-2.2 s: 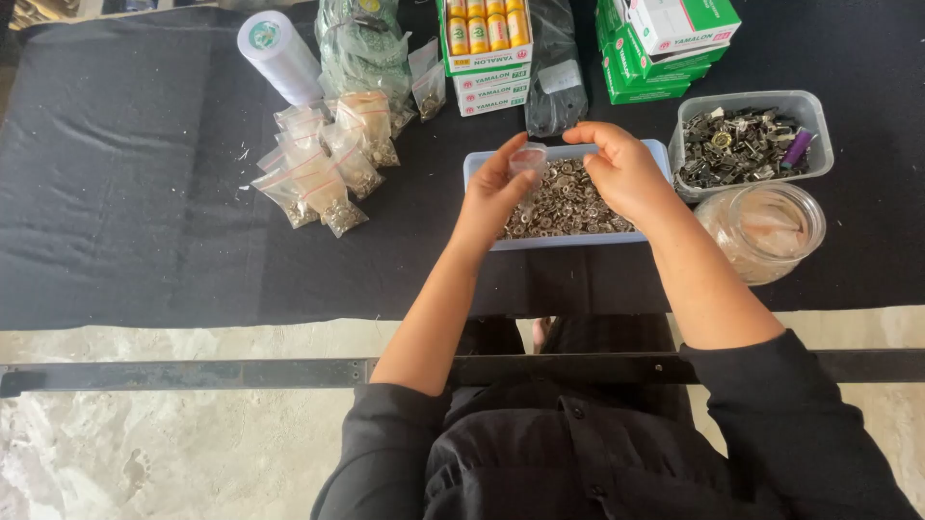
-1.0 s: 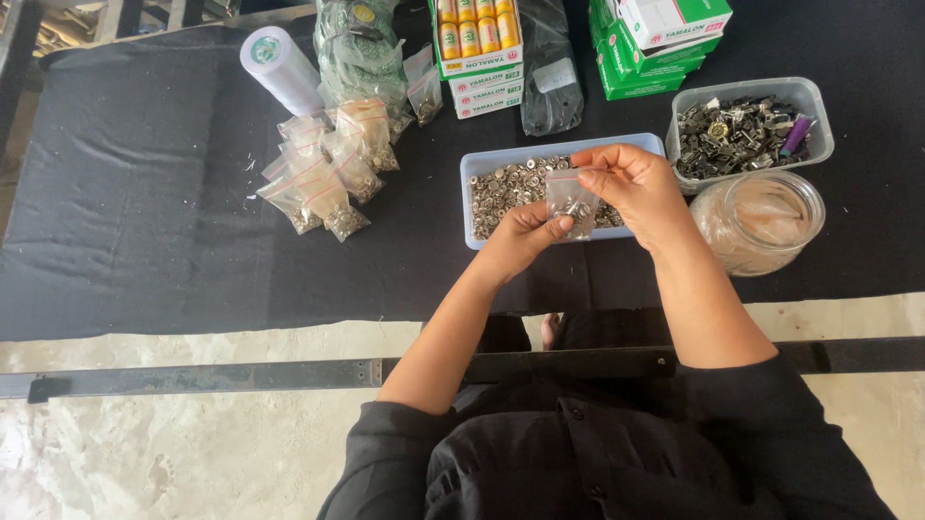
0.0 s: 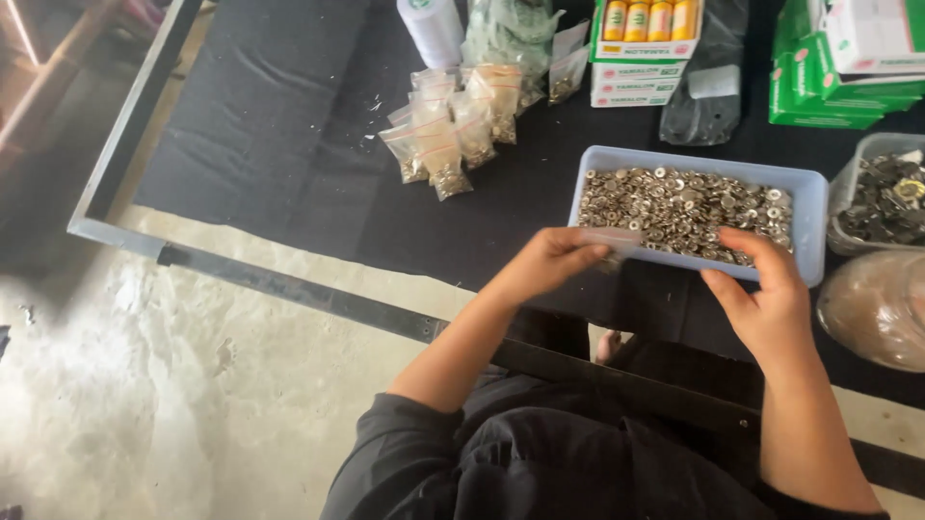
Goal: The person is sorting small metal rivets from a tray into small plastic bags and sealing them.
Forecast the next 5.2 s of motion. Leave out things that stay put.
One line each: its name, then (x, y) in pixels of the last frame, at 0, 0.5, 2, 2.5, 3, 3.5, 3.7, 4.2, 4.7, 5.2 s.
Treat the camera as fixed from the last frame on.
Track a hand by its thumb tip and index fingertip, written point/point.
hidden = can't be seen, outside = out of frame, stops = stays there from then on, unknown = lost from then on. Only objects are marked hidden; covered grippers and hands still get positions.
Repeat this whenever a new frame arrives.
small clear zip bag: (613, 246) (394, 176) (406, 164) stops
small clear zip bag: hidden hidden hidden outside (828, 253) (699, 245) (696, 256) (687, 289) (640, 324) (604, 340)
left hand: (604, 253)/(621, 248) (388, 185)/(404, 171) (602, 301)/(582, 245) (596, 311)/(590, 259) (681, 311)/(689, 254) (693, 256)/(705, 248) (696, 264)/(697, 251) (696, 300)/(708, 271) (664, 376)/(689, 330) (621, 369)/(651, 335)
right hand: (709, 270)/(727, 237) (729, 289)/(745, 269) outside outside (884, 258)/(863, 252) (747, 259)/(735, 253) (740, 272)/(742, 252) (683, 308)/(674, 289) (657, 353)/(651, 359) (630, 353)/(621, 364)

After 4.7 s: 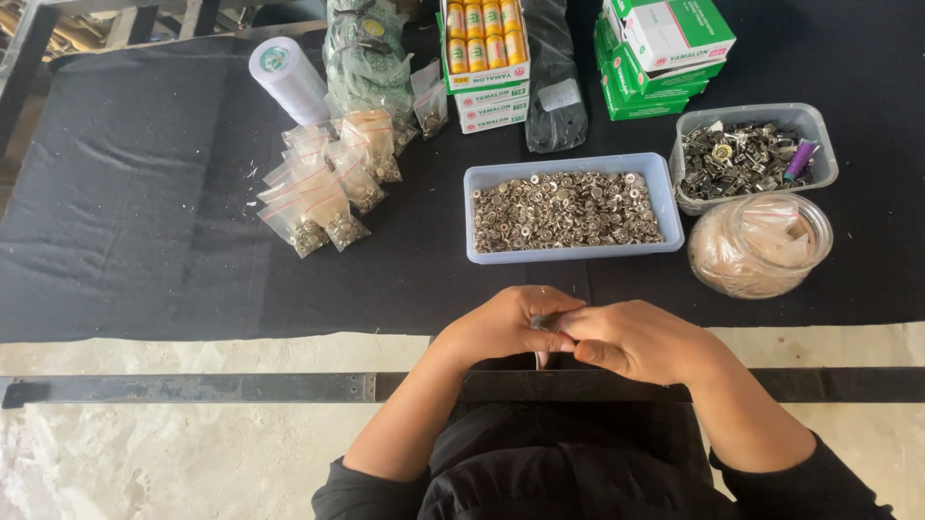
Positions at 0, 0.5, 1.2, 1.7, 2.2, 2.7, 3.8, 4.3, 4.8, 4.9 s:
small clear zip bag: (546, 324) (523, 348) (505, 343) (501, 342) (492, 263) (529, 191) (537, 195) stops
pinch of metal rivets: hidden hidden hidden hidden hidden (590, 200) (561, 170) (561, 180) (568, 174) (567, 175)
left hand: (579, 365)/(589, 317) (544, 370)/(563, 330) (506, 347)/(535, 314) (508, 348)/(535, 315) (486, 262)/(505, 222) (555, 209)/(533, 168) (558, 214)/(538, 182) stops
right hand: (564, 346)/(568, 353) (543, 353)/(544, 365) (505, 219)/(491, 221) (555, 228)/(559, 226) (578, 241)/(567, 194) (587, 205)/(580, 191) (564, 180)/(555, 161) stops

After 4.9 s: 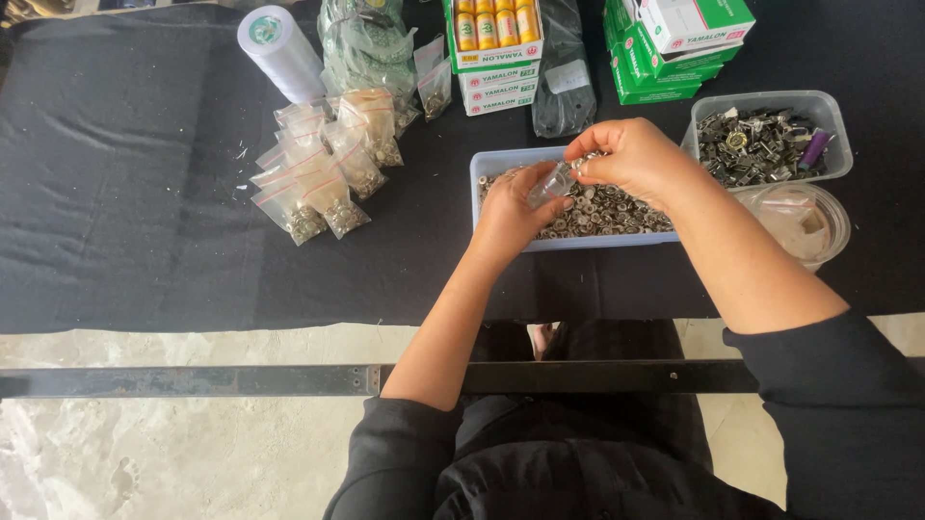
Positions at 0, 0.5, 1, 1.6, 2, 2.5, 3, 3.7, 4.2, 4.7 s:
pinch of metal rivets: hidden hidden hidden hidden hidden (613, 192) (614, 184) (584, 160) (572, 170) (578, 166)
right hand: (582, 172)/(569, 155) (586, 174)/(569, 165) (586, 178)/(561, 166) (586, 159)/(551, 144) (579, 235)/(572, 204) (616, 200)/(601, 191) (620, 178)/(605, 167) (584, 162)/(580, 148) (577, 169)/(567, 156) (582, 176)/(570, 157)

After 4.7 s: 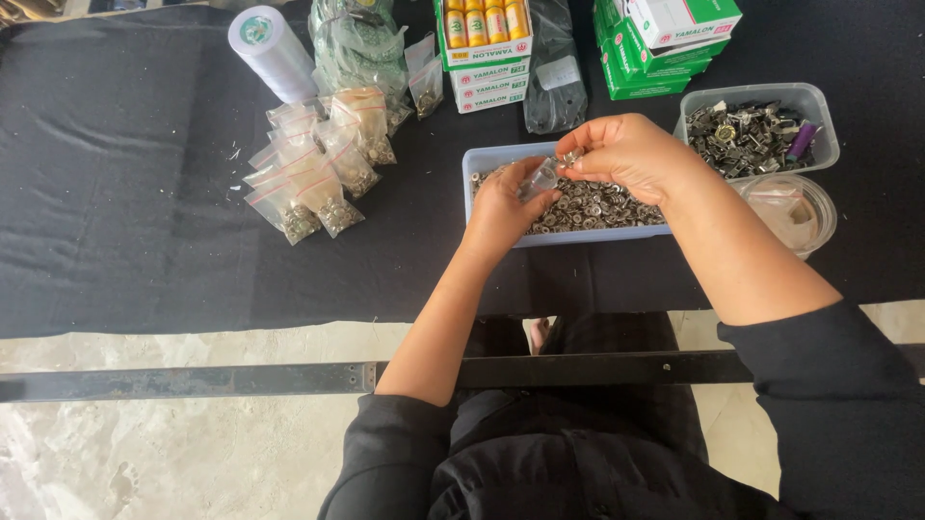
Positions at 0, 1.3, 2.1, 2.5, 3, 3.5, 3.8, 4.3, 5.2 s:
pinch of metal rivets: hidden hidden (590, 199) (598, 179) (601, 170) (573, 154) (572, 158) (574, 157) hidden
right hand: (572, 168)/(560, 150) (567, 167)/(532, 152) (588, 215)/(577, 199) (601, 180)/(594, 166) (606, 170)/(596, 155) (568, 165)/(562, 146) (569, 167)/(559, 150) (571, 171)/(554, 158) (571, 170)/(543, 153)

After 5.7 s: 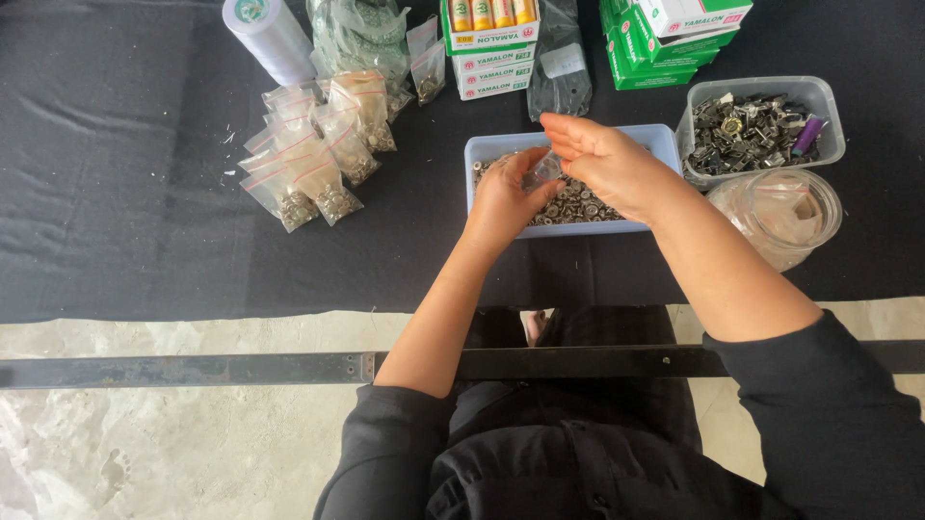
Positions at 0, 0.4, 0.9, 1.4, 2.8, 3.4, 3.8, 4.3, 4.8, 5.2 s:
small clear zip bag: (543, 170) (528, 167) (559, 210) (576, 211) (496, 244) (289, 221) stops
left hand: (565, 188)/(544, 156) (528, 154)/(528, 130) (542, 163)/(568, 141) (597, 241)/(597, 203) (481, 259)/(494, 244) (280, 222)/(283, 213) (272, 225)/(233, 210) (356, 236)/(276, 228) (500, 305)/(464, 251) (493, 304)/(464, 255)
right hand: (570, 168)/(541, 115) (601, 158)/(574, 112) (576, 183)/(572, 175) (587, 194)/(595, 191) (581, 258)/(573, 235) (585, 303)/(577, 298) (587, 302)/(579, 300) (592, 305)/(586, 303) (819, 211)/(797, 196) (806, 203)/(798, 221)

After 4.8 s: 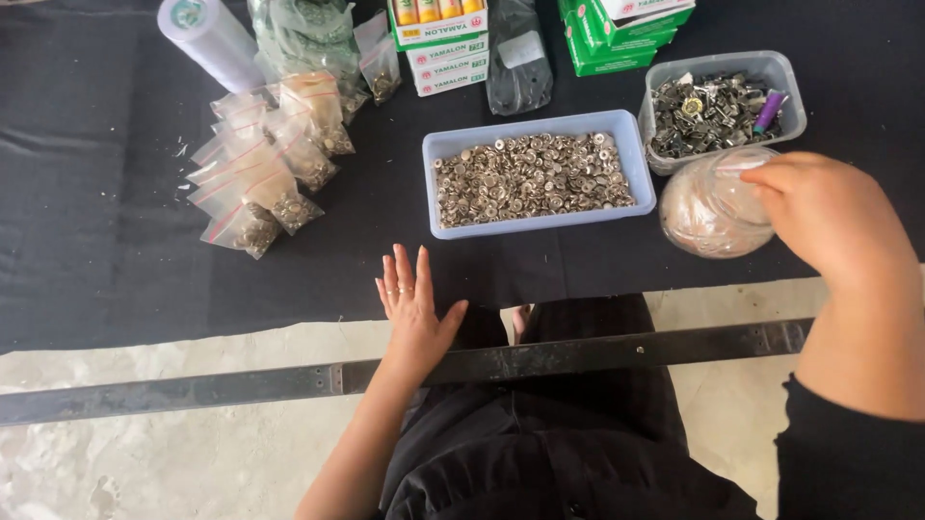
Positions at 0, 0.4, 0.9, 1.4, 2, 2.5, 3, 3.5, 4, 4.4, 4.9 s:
small clear zip bag: hidden (737, 180) (707, 172) (503, 139) (529, 195) (552, 213) (547, 231) (533, 262) (523, 235) (451, 153) (480, 156)
left hand: (463, 303)/(421, 251) (456, 303)/(422, 255) (510, 270)/(491, 222) (487, 139)/(495, 130) (532, 196)/(526, 190) (548, 210)/(552, 199) (531, 218)/(551, 243) (544, 285)/(580, 234) (524, 245)/(545, 209) (468, 169)/(439, 126) (504, 169)/(480, 127)
right hand: (766, 188)/(745, 173) (755, 180)/(751, 199) (759, 174)/(757, 167) (538, 169)/(535, 172) (545, 202)/(541, 184) (570, 227)/(560, 213) (567, 245)/(543, 217) (558, 269)/(584, 293) (564, 218)/(539, 213) (564, 156)/(557, 144) (540, 191)/(533, 177)

